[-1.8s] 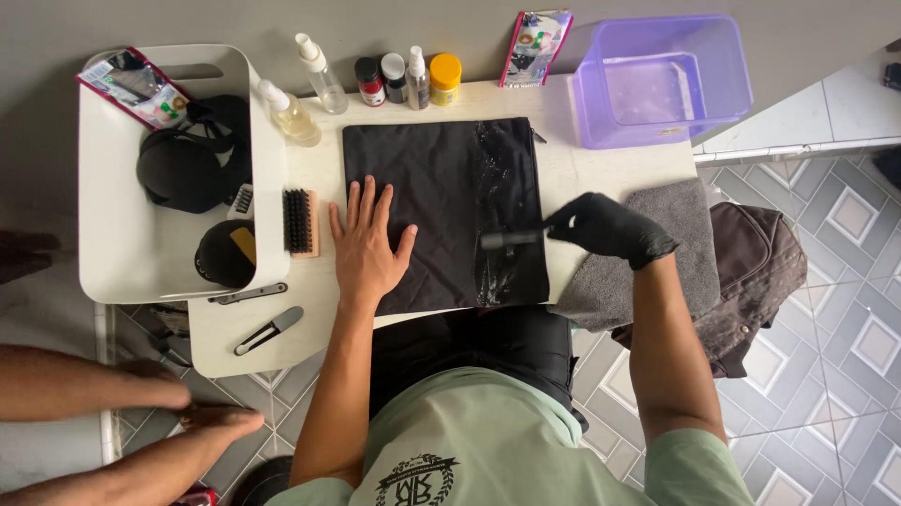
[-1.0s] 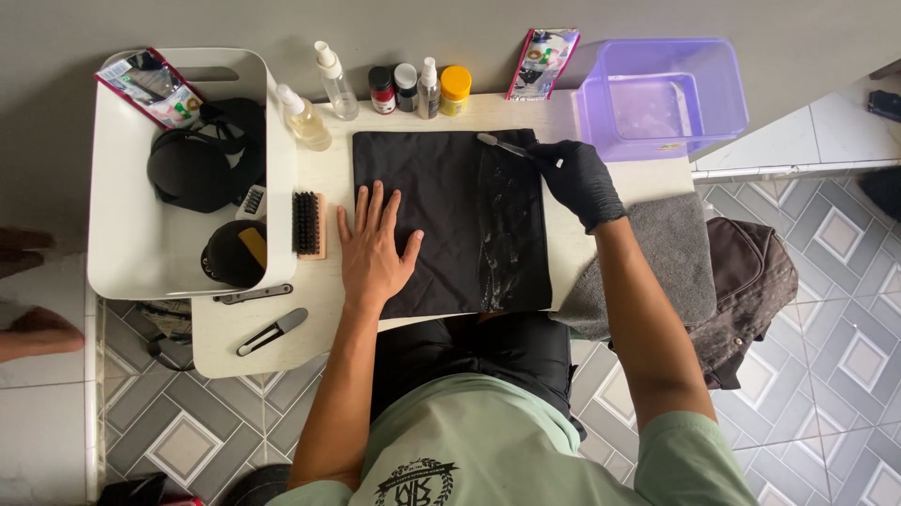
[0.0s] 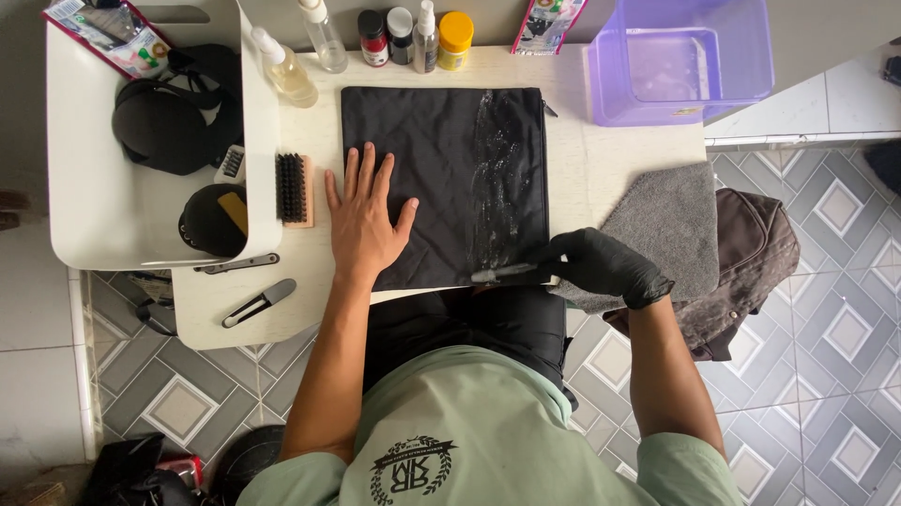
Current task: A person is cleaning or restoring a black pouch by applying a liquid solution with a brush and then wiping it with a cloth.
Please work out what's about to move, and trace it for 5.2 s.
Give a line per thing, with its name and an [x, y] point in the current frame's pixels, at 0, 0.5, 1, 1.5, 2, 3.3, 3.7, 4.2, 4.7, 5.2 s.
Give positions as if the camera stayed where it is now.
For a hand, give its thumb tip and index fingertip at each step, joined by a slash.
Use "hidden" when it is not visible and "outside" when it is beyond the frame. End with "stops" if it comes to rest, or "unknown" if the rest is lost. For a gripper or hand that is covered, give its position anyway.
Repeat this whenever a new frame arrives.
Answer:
clear-handled toothbrush: [524, 268] [536, 232] [536, 281] [559, 248] [547, 152] [511, 131] [523, 137] [523, 275] [653, 124] [641, 124]
right hand: [542, 270]/[528, 260] [559, 244]/[549, 237] [553, 291]/[543, 280] [578, 250]/[569, 237] [564, 156]/[559, 145] [522, 140]/[517, 127] [540, 145]/[536, 132] [540, 279]/[529, 271] [643, 160]/[637, 149] [626, 156]/[618, 143]

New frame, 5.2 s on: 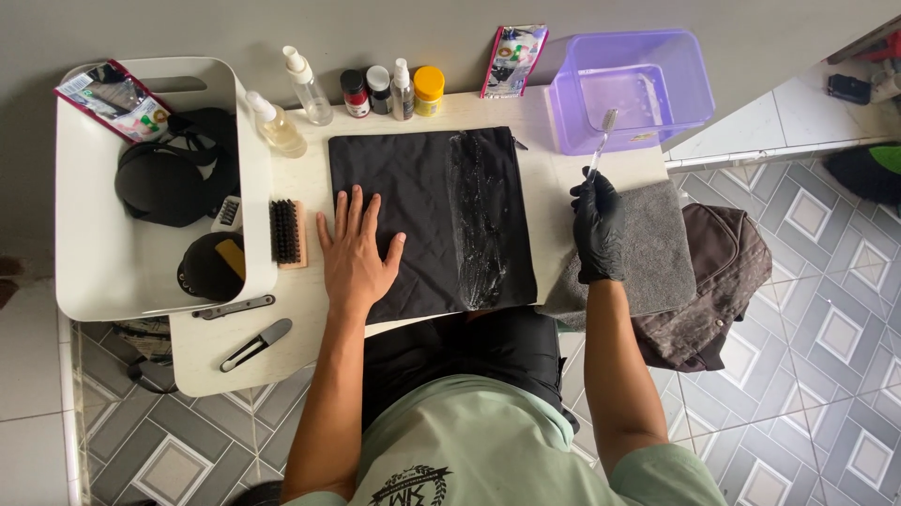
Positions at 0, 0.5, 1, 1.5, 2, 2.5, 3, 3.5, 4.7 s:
gray microfiber cloth: [642, 253] [642, 253] [642, 253] [633, 246] [710, 340] [448, 248] [461, 237] [472, 229] [498, 241]
left hand: [403, 235]/[378, 198] [404, 236]/[378, 198] [404, 235]/[378, 197] [404, 236]/[379, 199] [405, 234]/[379, 199] [397, 242]/[381, 200] [399, 239]/[376, 195] [400, 234]/[375, 196] [427, 179]/[423, 138]
right hand: [591, 181]/[583, 170] [583, 187]/[594, 174] [630, 202]/[648, 188] [609, 259]/[616, 266] [830, 374]/[860, 349] [401, 265]/[388, 226] [407, 213]/[408, 164] [435, 168]/[456, 125] [449, 234]/[473, 191]

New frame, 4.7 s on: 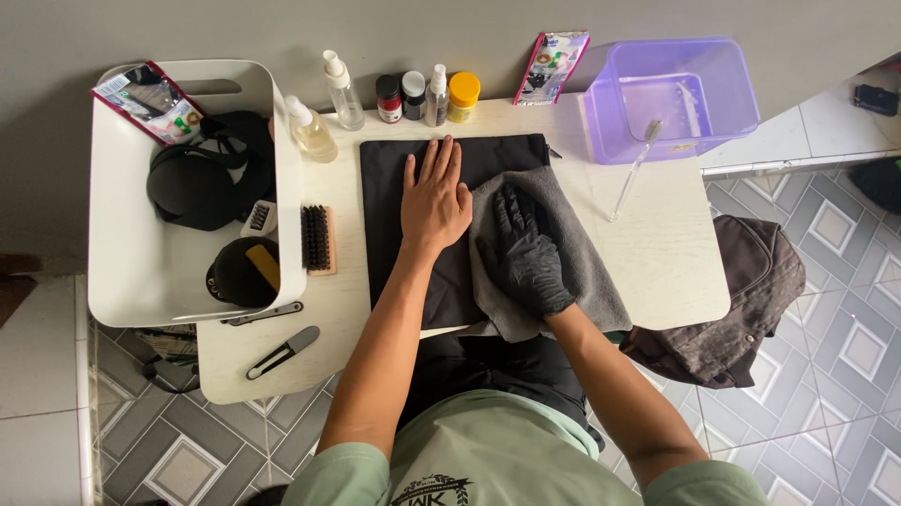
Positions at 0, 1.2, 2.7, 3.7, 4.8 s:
gray microfiber cloth: [542, 256] [546, 336] [832, 412] [657, 269] [657, 269]
left hand: [461, 188]/[457, 146] [536, 275]/[528, 254] [761, 363]/[764, 351] [505, 296]/[510, 278] [384, 293]/[386, 280]
right hand: [480, 244]/[506, 201] [544, 337]/[549, 308] unknown

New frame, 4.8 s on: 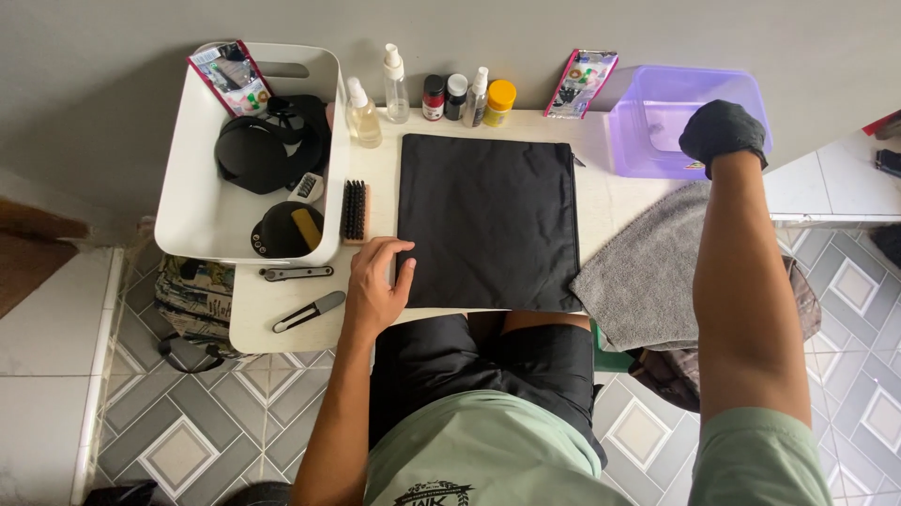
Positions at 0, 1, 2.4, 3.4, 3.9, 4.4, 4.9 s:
clear-handled toothbrush: hidden [520, 156] [517, 173] [525, 181] [528, 200] [544, 146] [519, 207]
left hand: [409, 260]/[412, 249] [443, 188]/[451, 174] [429, 175]/[442, 164] stops
right hand: [692, 130]/[688, 134] [529, 168]/[519, 156] [530, 170]/[523, 163] [539, 184]/[535, 178] [546, 192]/[541, 190] [552, 163]/[550, 157] [534, 204]/[529, 200]

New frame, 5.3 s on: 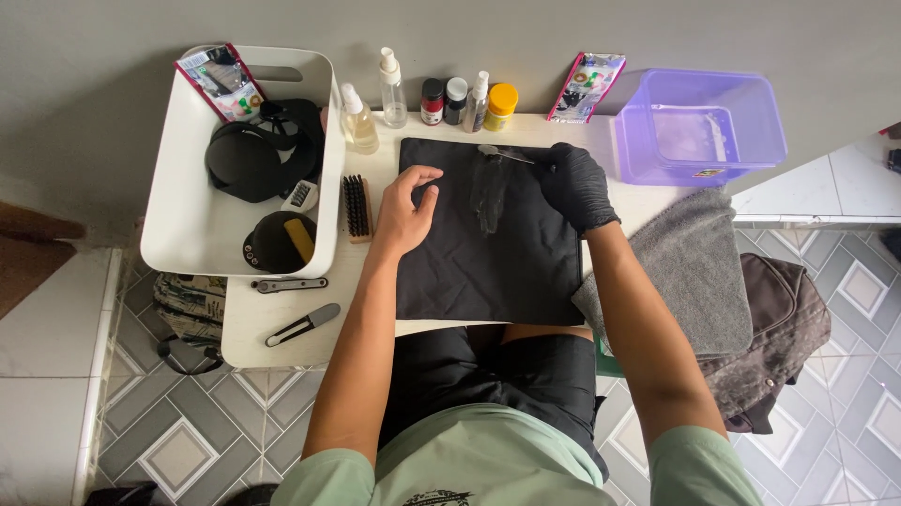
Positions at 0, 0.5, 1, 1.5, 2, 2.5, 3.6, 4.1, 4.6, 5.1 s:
clear-handled toothbrush: [524, 159] [523, 166] [529, 170] [525, 190] [713, 107] [696, 137] [520, 260] [534, 242] [530, 261] [511, 307]
right hand: [532, 169]/[528, 164] [533, 178]/[531, 173] [540, 178]/[535, 166] [537, 198]/[534, 196] [734, 127]/[717, 108] [711, 136]/[693, 136] [543, 258]/[534, 248] [557, 258]/[545, 248] [551, 277]/[542, 269] [533, 304]/[523, 296]

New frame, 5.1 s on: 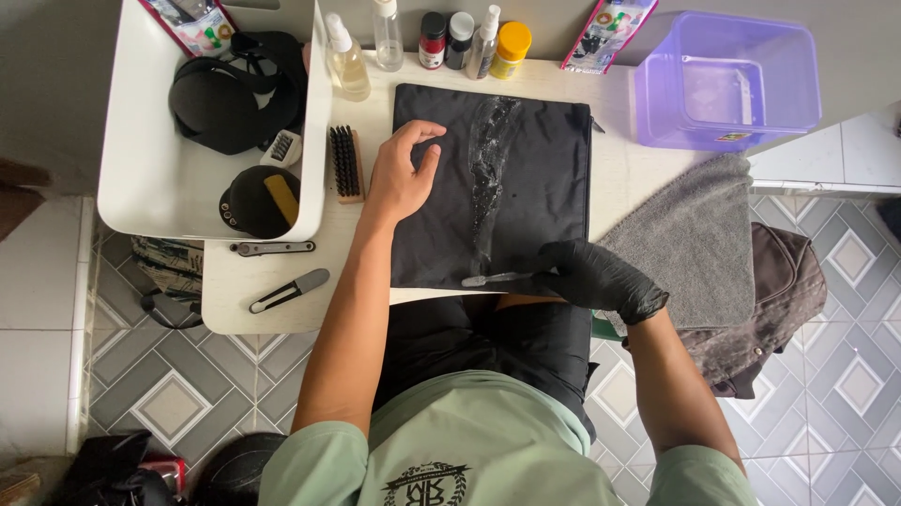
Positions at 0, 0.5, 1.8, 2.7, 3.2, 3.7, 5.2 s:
clear-handled toothbrush: [512, 275] [516, 258] [723, 96] [543, 210] [504, 274] [515, 249] [518, 273]
right hand: [535, 273]/[525, 264] [534, 263]/[530, 253] [746, 87]/[731, 97] [570, 226]/[555, 207] [528, 268]/[517, 255] [540, 265]/[527, 256] [544, 274]/[534, 265]

